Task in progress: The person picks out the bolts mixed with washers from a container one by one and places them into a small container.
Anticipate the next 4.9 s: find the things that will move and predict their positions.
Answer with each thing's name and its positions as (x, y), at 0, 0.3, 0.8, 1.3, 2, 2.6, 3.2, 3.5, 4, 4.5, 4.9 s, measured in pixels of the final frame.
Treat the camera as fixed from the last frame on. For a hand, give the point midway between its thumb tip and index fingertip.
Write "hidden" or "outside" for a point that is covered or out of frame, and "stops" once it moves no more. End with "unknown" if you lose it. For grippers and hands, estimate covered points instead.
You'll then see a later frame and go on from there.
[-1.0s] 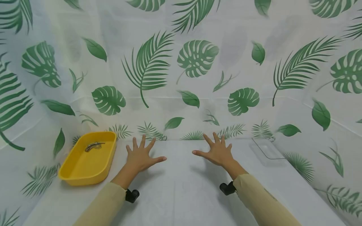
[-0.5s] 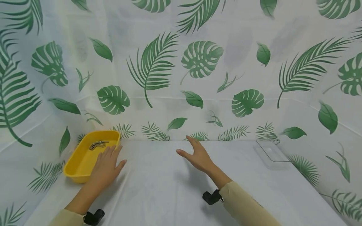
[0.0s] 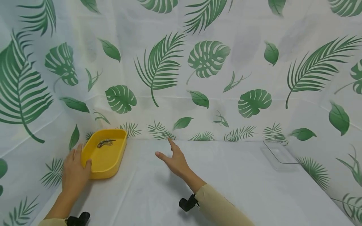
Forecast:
yellow plastic tray: (104, 153) (102, 154) (102, 153) (104, 155) (119, 156) (139, 156) (159, 156) (172, 155) (188, 155) (191, 155) (191, 155)
left hand: (92, 152) (87, 156) (88, 160) (86, 160) (103, 158) (126, 158) (147, 157) (160, 155) (176, 155) (181, 156) (181, 155)
right hand: (169, 144) (152, 149) (128, 155) (126, 155) (142, 156) (162, 157) (182, 157) (195, 157) (211, 158) (215, 158) (215, 157)

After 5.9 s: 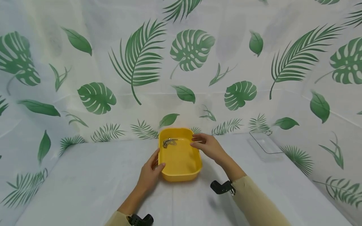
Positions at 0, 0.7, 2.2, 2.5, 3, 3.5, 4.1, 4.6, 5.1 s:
small metal bolt: hidden hidden hidden hidden hidden hidden hidden (179, 135) (190, 132)
right hand: (197, 140) (177, 137) (169, 144) (170, 145) (172, 144) (174, 144) (179, 142) (183, 136) (195, 132)

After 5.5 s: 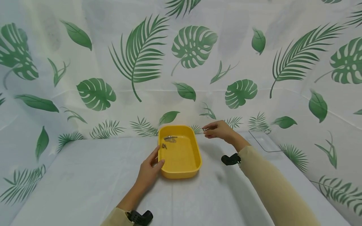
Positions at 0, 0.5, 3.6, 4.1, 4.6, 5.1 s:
small metal bolt: (204, 131) (230, 129) (254, 146) stops
right hand: (210, 130) (236, 128) unknown

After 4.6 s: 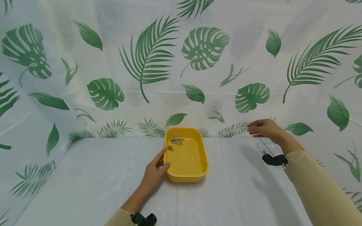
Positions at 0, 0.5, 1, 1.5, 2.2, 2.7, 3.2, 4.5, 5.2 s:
small metal bolt: (171, 148) (171, 148) (171, 148) (171, 148) (171, 148) (171, 148) (171, 145) (178, 146) (184, 143)
right hand: (253, 127) (231, 129) (203, 138) (192, 142) (182, 144) (178, 145) (177, 147) (184, 145) (190, 142)

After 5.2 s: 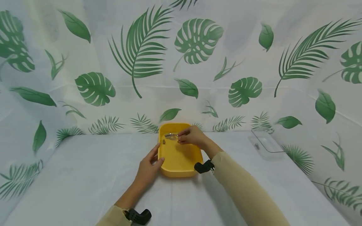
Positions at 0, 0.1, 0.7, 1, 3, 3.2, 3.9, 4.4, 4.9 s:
small metal bolt: (178, 138) (180, 138) (206, 134) (226, 133) (267, 143) (267, 142) (257, 145) stops
right hand: (184, 137) (186, 137) (212, 133) (232, 132) (272, 141) (273, 140) (255, 128) (227, 124) (204, 127)

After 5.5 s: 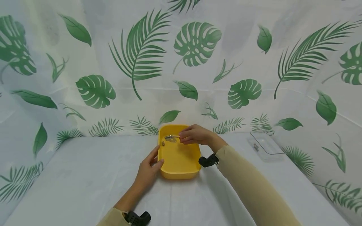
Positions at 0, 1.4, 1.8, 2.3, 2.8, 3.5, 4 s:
yellow plastic tray: (179, 152) (180, 153) (183, 153) (192, 152) (197, 150) stops
small metal bolt: (163, 144) (163, 144) (167, 145) (175, 144) (180, 141) (184, 141) (204, 136)
left hand: (168, 151) (170, 152) (172, 152) (182, 152) (187, 151) stops
right hand: (185, 135) (174, 140) (176, 140) (183, 140) (186, 142) (191, 141) (210, 136)

